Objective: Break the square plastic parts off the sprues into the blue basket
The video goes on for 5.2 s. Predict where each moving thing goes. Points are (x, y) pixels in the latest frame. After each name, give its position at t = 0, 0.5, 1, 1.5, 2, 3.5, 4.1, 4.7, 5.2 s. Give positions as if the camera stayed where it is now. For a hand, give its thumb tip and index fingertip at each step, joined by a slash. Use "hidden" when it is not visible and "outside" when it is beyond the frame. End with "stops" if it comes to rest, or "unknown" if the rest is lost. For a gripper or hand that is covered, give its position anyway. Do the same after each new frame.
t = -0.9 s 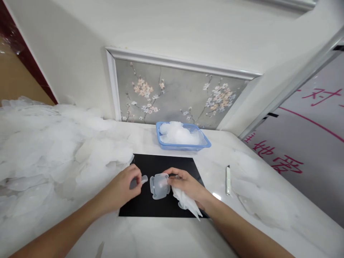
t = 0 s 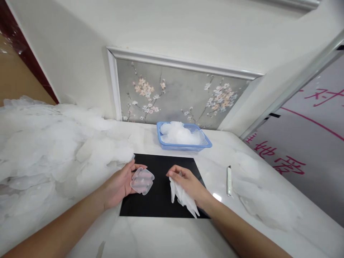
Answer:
bunch of translucent plastic parts: (184, 197) (169, 194) (179, 204) (186, 201) (183, 197) (183, 197) (174, 191) (171, 191) (183, 202)
square translucent plastic part: (142, 181) (145, 184) (154, 187) (158, 185) (169, 182) (162, 175) hidden hidden hidden
square translucent plastic part: hidden hidden hidden hidden (146, 193) (141, 173) (147, 178) (151, 182) (160, 180)
square translucent plastic part: hidden hidden hidden hidden hidden (128, 201) (128, 201) (128, 201) (127, 194)
left hand: (137, 159)/(146, 167) (137, 158)/(149, 168) (135, 176)/(139, 177) (117, 180)/(119, 180) (148, 175)/(147, 177) (143, 166)/(144, 165) (136, 158)/(147, 163) (138, 160)/(153, 166) (126, 192)/(135, 184)
right hand: (167, 173)/(171, 178) (168, 191)/(153, 184) (163, 183)/(159, 184) (166, 182)/(161, 177) (169, 171)/(172, 178) (168, 175)/(167, 174) (168, 184)/(163, 174) (162, 189)/(156, 181) (166, 180)/(164, 177)

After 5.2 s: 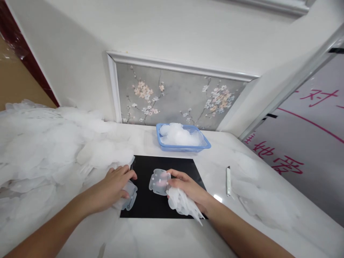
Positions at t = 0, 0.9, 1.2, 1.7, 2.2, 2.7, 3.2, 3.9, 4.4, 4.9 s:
bunch of translucent plastic parts: (183, 203) (184, 202) (183, 199) (172, 199) (169, 205) (184, 202) (184, 203) (172, 198) (170, 204) (184, 206)
square translucent plastic part: (160, 181) (160, 180) (169, 187) hidden hidden hidden hidden hidden hidden hidden
square translucent plastic part: (128, 195) (140, 179) (141, 182) (148, 187) (149, 187) (159, 182) (159, 182) hidden hidden hidden
square translucent plastic part: hidden (134, 195) (134, 195) (134, 194) (134, 192) (135, 191) (138, 189) (145, 186) (148, 188) (157, 185)
left hand: (127, 194)/(136, 185) (145, 169)/(144, 176) (140, 164)/(145, 168) (137, 161)/(154, 170) (140, 163)/(155, 171) (135, 190)/(140, 178) unknown
right hand: (166, 181)/(164, 178) (167, 181)/(159, 175) (170, 176)/(170, 182) (166, 193)/(160, 180) (161, 194)/(158, 194) (169, 181)/(167, 177) (169, 183)/(163, 176) (163, 191)/(160, 178) (159, 197)/(153, 191) (166, 184)/(166, 184)

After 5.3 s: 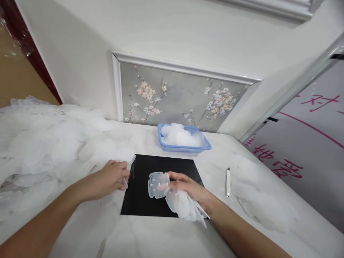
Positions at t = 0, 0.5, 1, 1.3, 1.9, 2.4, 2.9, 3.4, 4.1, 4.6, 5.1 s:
bunch of translucent plastic parts: (185, 206) (185, 204) (175, 199) (172, 198) (172, 199) (185, 204) (185, 203) (183, 200) (180, 207) (182, 206) (178, 199)
square translucent plastic part: (126, 179) (139, 175) (147, 182) (150, 186) (151, 188) (159, 184) (159, 184) (163, 179) (158, 183) hidden hidden
square translucent plastic part: hidden hidden hidden hidden hidden (124, 191) (127, 196) (142, 189) (149, 184) (144, 184) (145, 184)
left hand: (123, 185)/(122, 190) (143, 163)/(147, 167) (141, 162)/(152, 168) (142, 162)/(155, 169) (144, 164)/(156, 172) (117, 189)/(130, 183) (135, 187)/(131, 192) (146, 174)/(148, 176) (154, 183)/(155, 189) (141, 165)/(145, 158) (139, 180)/(144, 165)
right hand: (168, 185)/(162, 180) (168, 181)/(165, 180) (167, 187)/(166, 181) (165, 188)/(157, 181) (165, 187)/(160, 188) (166, 180)/(165, 179) (166, 182)/(164, 178) (168, 175)/(169, 176) (165, 180)/(164, 182) (171, 183)/(171, 192) (169, 184)/(173, 181)

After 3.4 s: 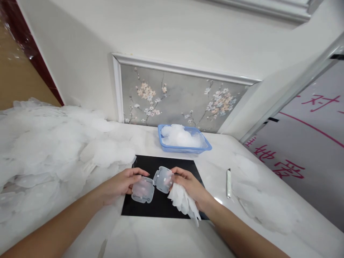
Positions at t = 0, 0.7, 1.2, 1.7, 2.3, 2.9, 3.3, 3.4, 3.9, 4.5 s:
bunch of translucent plastic parts: (183, 201) (180, 208) (183, 207) (179, 199) (173, 202) (181, 203) (185, 203) stops
square translucent plastic part: (143, 190) (150, 185) (145, 184) (145, 185) (152, 181) (160, 183) (161, 182) (162, 182) (164, 184) (168, 190)
square translucent plastic part: hidden hidden hidden hidden hidden hidden (133, 160) (140, 169) (145, 183) (144, 184)
left hand: (147, 174)/(149, 177) (155, 184)/(155, 189) (142, 166)/(145, 159) (140, 181)/(145, 165) (147, 181)/(154, 168) (126, 166)/(136, 157) (130, 164)/(132, 169) (135, 171)/(138, 176) (138, 172)/(142, 176) unknown
right hand: (169, 176)/(169, 176) (165, 181)/(164, 182) (171, 183)/(172, 193) (170, 184)/(173, 182) (167, 192)/(161, 177) (167, 179)/(167, 180) (169, 179)/(165, 175) (169, 179)/(165, 175) (172, 181)/(173, 181) (176, 186)/(182, 187)

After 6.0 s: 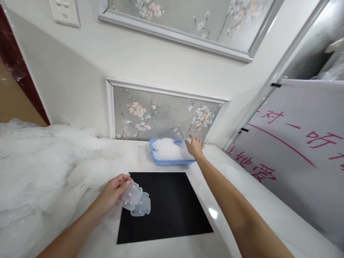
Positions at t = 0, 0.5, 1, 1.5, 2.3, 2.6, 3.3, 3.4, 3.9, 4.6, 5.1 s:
square translucent plastic part: (141, 204) (141, 204) (140, 212) (162, 207) (165, 205) (165, 206) (165, 206) (165, 206) (165, 207) (178, 206) hidden
square translucent plastic part: (131, 194) (131, 198) (135, 193) (142, 199) (143, 198) (142, 199) (142, 200) (143, 200) (142, 200) (146, 205) (153, 214)
left hand: (133, 179)/(132, 185) (135, 181)/(133, 185) (135, 181)/(132, 183) (138, 198)/(143, 185) (134, 202)/(144, 183) (135, 201)/(144, 184) (135, 201)/(144, 185) (135, 201)/(144, 185) (135, 201)/(143, 185) (134, 206)/(147, 185) (139, 210)/(151, 189)
right hand: (184, 140)/(185, 137) (182, 149)/(175, 146) (145, 216)/(147, 208) (168, 202)/(163, 192) (173, 195)/(167, 189) (173, 195)/(167, 190) (173, 199)/(165, 192) (173, 199)/(165, 193) (171, 202)/(165, 202) (168, 207)/(167, 197) (163, 211)/(159, 214)

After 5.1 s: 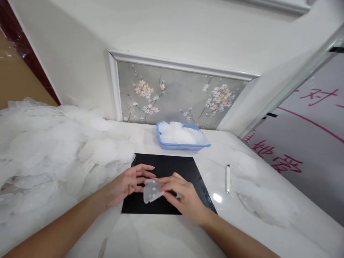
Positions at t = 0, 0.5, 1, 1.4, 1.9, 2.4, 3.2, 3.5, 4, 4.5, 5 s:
square translucent plastic part: (153, 191) (165, 185) (165, 186) (166, 185) (176, 183) hidden hidden hidden hidden hidden hidden
square translucent plastic part: hidden hidden hidden (138, 184) (139, 181) (139, 174) (141, 169) (145, 176) (150, 184) (165, 192) (166, 186)
square translucent plastic part: hidden hidden hidden (149, 186) (148, 191) (146, 191) (159, 190) (165, 183) hidden hidden hidden
left hand: (140, 186)/(152, 169) (119, 171)/(123, 172) (111, 178)/(117, 181) (139, 170)/(142, 174) (143, 172)/(142, 168) (137, 158)/(141, 159) (144, 170)/(147, 167) (148, 170)/(151, 167) (140, 158)/(154, 166) (131, 166)/(138, 160) (129, 169)/(135, 173)
right hand: (164, 189)/(160, 191) (170, 178)/(165, 175) (171, 178)/(166, 175) (172, 178)/(167, 175) (178, 170)/(174, 174) (154, 199)/(152, 197) (168, 184)/(167, 184) (171, 179)/(166, 174) (166, 187)/(166, 180) (168, 182)/(166, 180) (172, 180)/(167, 174)

